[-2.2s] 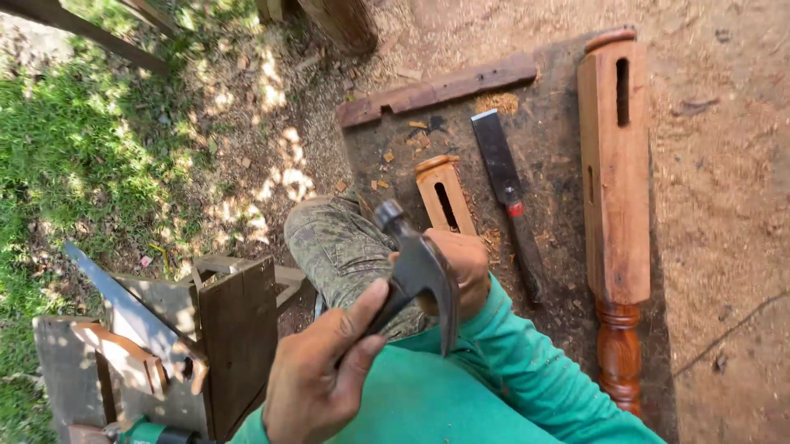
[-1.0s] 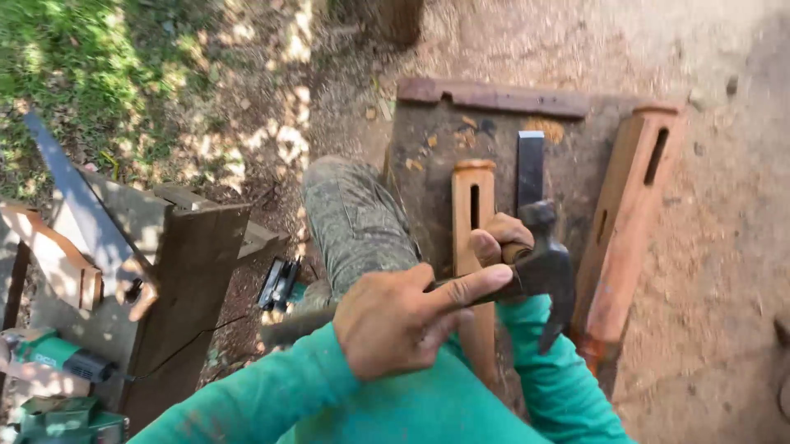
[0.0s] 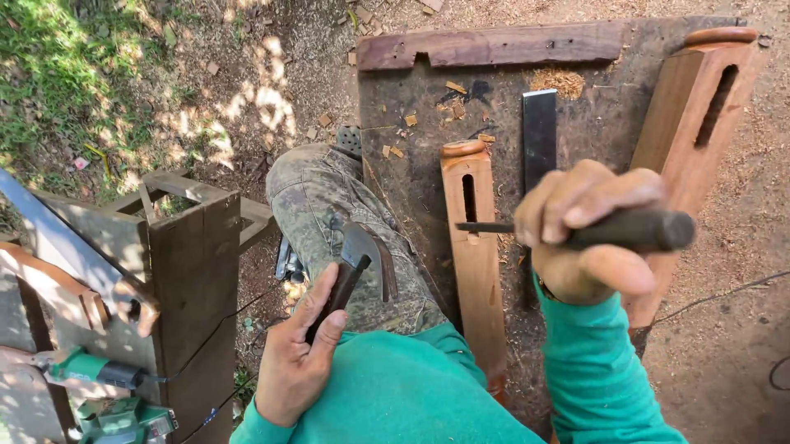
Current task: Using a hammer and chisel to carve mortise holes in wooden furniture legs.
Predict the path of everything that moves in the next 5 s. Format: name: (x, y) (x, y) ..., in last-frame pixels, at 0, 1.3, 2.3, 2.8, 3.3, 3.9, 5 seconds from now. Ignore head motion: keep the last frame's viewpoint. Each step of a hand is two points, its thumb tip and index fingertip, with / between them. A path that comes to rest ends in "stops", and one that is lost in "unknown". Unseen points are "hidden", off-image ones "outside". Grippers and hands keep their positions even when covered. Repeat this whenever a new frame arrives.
claw hammer: (346, 281) (350, 219) (361, 146) (444, 265) (423, 320) (486, 335) (375, 284)
narrow chisel with brown wooden handle: (580, 229) (494, 168) (484, 171) hidden hidden hidden (546, 242)
left hand: (344, 321)/(336, 272) (336, 278)/(334, 198) (386, 280)/(367, 165) (404, 322)/(430, 250) (396, 386)/(401, 307) (440, 382)/(471, 325) (370, 330)/(361, 268)
right hand: (630, 286)/(590, 216) (459, 162)/(476, 172) (443, 189)/(457, 177) (458, 219)/(468, 181) (452, 236)/(474, 238) (472, 238)/(478, 241) (497, 245)/(517, 233)

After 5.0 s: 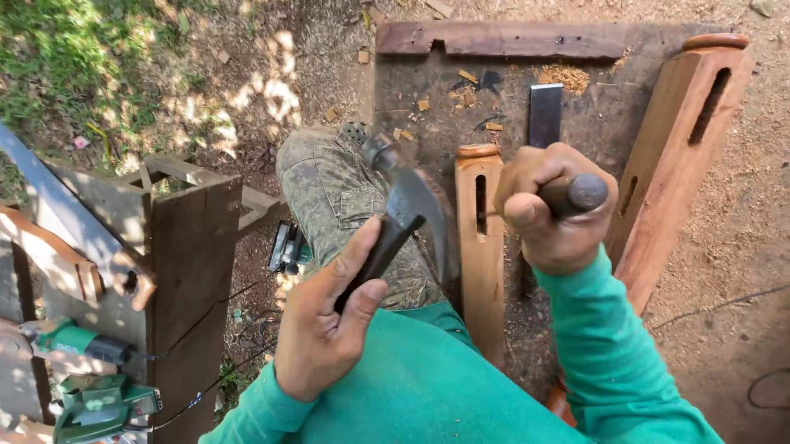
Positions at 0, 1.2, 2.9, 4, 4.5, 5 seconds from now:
claw hammer: (386, 244) (417, 205) (455, 204) (531, 262) (566, 309) (444, 269)
left hand: (380, 289)/(374, 228) (403, 266)/(403, 185) (427, 265)/(440, 186) (483, 303)/(526, 233) (497, 348)/(534, 281) (416, 331)/(424, 256)
right hand: (510, 201)/(527, 195) (455, 188)/(469, 161) (513, 192)/(527, 206) (550, 188)/(526, 175) (494, 236)/(501, 232) (482, 217)/(503, 214)

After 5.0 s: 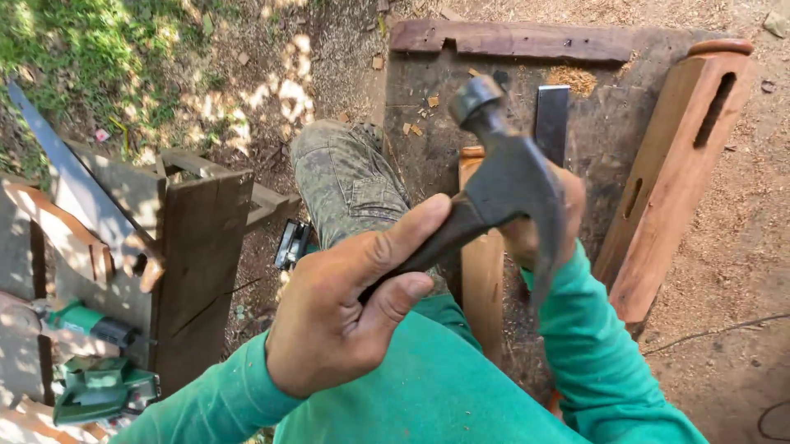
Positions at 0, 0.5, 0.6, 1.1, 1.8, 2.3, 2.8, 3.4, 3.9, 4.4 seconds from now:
claw hammer: (454, 226) (410, 204) (415, 200) (474, 171) (409, 197) (454, 173) (551, 138) (511, 246) (536, 340) (385, 264)
narrow chisel with brown wooden handle: hidden (522, 184) (522, 174) (548, 193) (593, 225) (560, 173) hidden hidden (523, 250) (603, 242)
left hand: (422, 287)/(435, 211) (391, 258)/(395, 188) (392, 254)/(398, 182) (430, 249)/(445, 156) (395, 244)/(400, 181) (426, 224)/(446, 147) (488, 207)/(535, 117) (463, 289)/(499, 224) (473, 361)/(513, 310) (373, 306)/(373, 247)
right hand: (493, 195)/(515, 193) (473, 183)/(489, 187) (474, 188)/(487, 184) (470, 184)/(479, 183) (557, 224)/(563, 234) (526, 168)/(526, 169) (520, 165)/(528, 151) (490, 208)/(513, 222) (480, 237)/(493, 248) (563, 208)/(565, 228)

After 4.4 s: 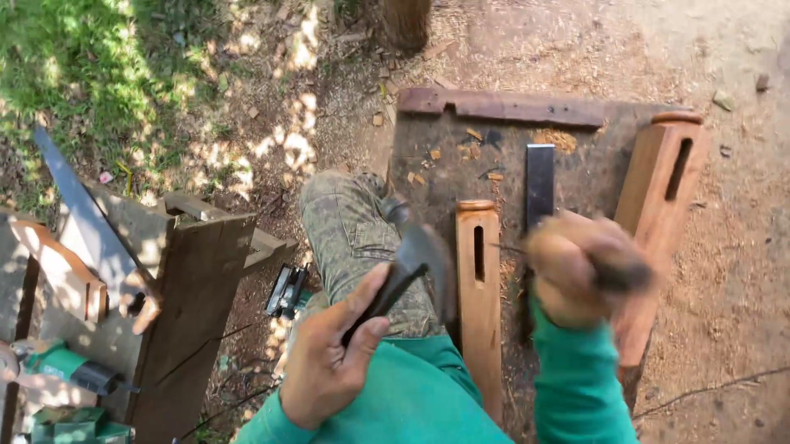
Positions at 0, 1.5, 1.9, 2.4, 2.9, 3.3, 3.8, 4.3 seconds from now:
claw hammer: (393, 286) (360, 265) (360, 265) (358, 265) (359, 264) (359, 264) (358, 262) (367, 259)
narrow chisel with brown wooden handle: (586, 265) (476, 253) (478, 252) (480, 250) (483, 251) (494, 245) (525, 236) (514, 245)
left hand: (380, 326)/(381, 270) (351, 289)/(354, 269) (352, 288)/(355, 270) (353, 286)/(356, 269) (353, 286)/(356, 269) (354, 284)/(357, 269) (354, 283)/(357, 270) (360, 281)/(363, 263)
right hand: (551, 236)/(554, 253) (420, 269)/(447, 278) (421, 272)/(449, 280) (424, 272)/(451, 279) (427, 273)/(455, 280) (443, 269)/(464, 275) (498, 274)/(508, 285) (471, 266)/(490, 273)

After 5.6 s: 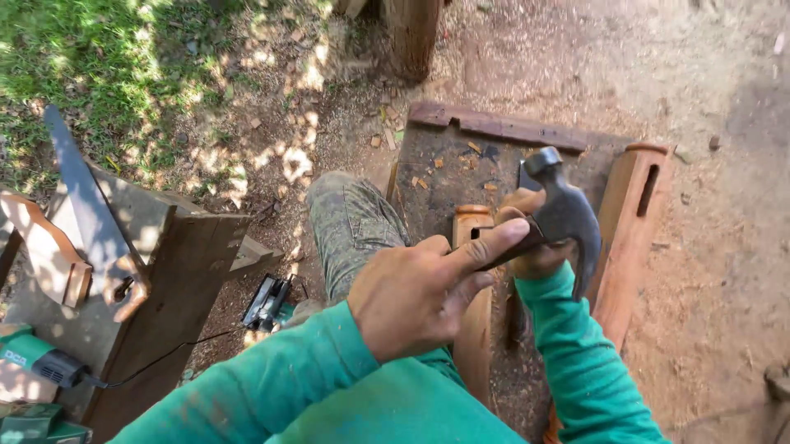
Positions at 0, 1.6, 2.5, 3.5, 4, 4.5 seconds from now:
claw hammer: (518, 243) (579, 244) (382, 259) (401, 266) (414, 253) (605, 238)
narrow chisel with brown wooden handle: (509, 222) (550, 205) (596, 272) (586, 253) (588, 238) (569, 244)
left hand: (485, 286)/(520, 233) (517, 301)/(557, 245) (375, 297)/(374, 248) (388, 302)/(392, 255) (400, 291)/(410, 239) (566, 290)/(615, 229)
right hand: (574, 220)/(556, 202) (506, 198)/(519, 212) (595, 275)/(595, 281) (606, 249)/(600, 259) (610, 232)/(603, 244) (571, 258)/(583, 238)

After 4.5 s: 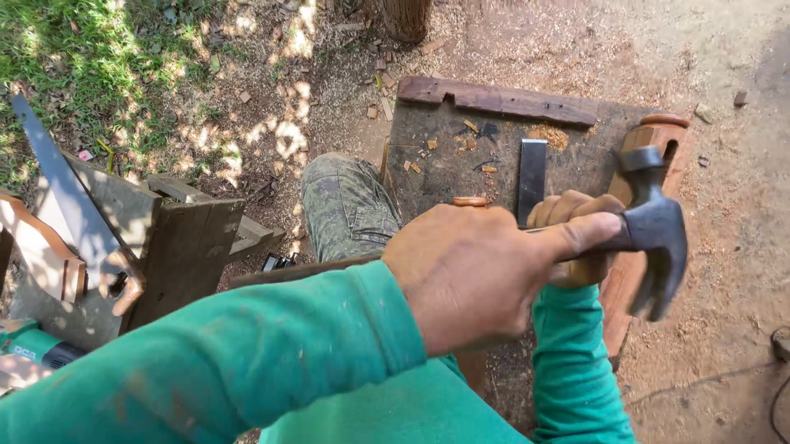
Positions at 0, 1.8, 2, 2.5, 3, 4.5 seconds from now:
claw hammer: (599, 234) (502, 273) (581, 336) (415, 272) (305, 247) (383, 314)
narrow chisel with brown wooden handle: (562, 232) hidden (515, 234) (482, 245) (446, 257) (464, 244)
left hand: (555, 291)/(611, 224) (465, 310)/(504, 257) (474, 336)/(539, 301) (391, 319)/(405, 250) (299, 285)/(292, 240) (355, 332)/(384, 299)
right hand: (563, 247)/(577, 225) (515, 204)/(523, 217) (478, 220)/(488, 231) (475, 299)/(489, 284) (391, 254)/(415, 267) (427, 240)/(445, 252)

